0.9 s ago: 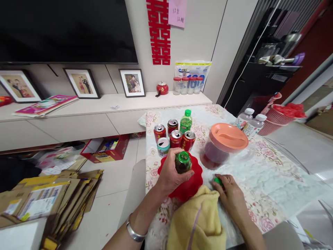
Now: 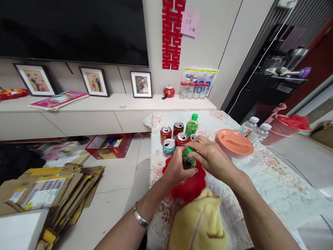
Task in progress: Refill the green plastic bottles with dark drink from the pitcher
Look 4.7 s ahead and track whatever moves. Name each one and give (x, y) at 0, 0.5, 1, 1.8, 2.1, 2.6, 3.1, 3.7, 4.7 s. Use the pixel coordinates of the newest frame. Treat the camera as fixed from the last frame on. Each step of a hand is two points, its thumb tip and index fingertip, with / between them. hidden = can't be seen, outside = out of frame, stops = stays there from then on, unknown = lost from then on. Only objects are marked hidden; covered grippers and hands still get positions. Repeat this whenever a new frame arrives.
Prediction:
green bottle cap: (190, 151) (192, 152) (192, 152) (192, 152) (193, 152) (193, 152) (193, 151) (195, 153) (197, 151)
right hand: (190, 151)/(184, 151) (188, 153)/(190, 152) (190, 154)/(186, 144) (192, 154)/(186, 142) (193, 157)/(185, 141) (189, 154)/(187, 143) (194, 155)/(184, 146) (192, 155)/(188, 148) (199, 152)/(192, 142)

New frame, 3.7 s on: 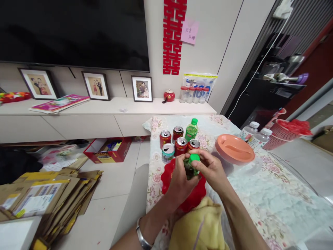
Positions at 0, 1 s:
right hand: (191, 162)/(187, 153) (198, 158)/(191, 147)

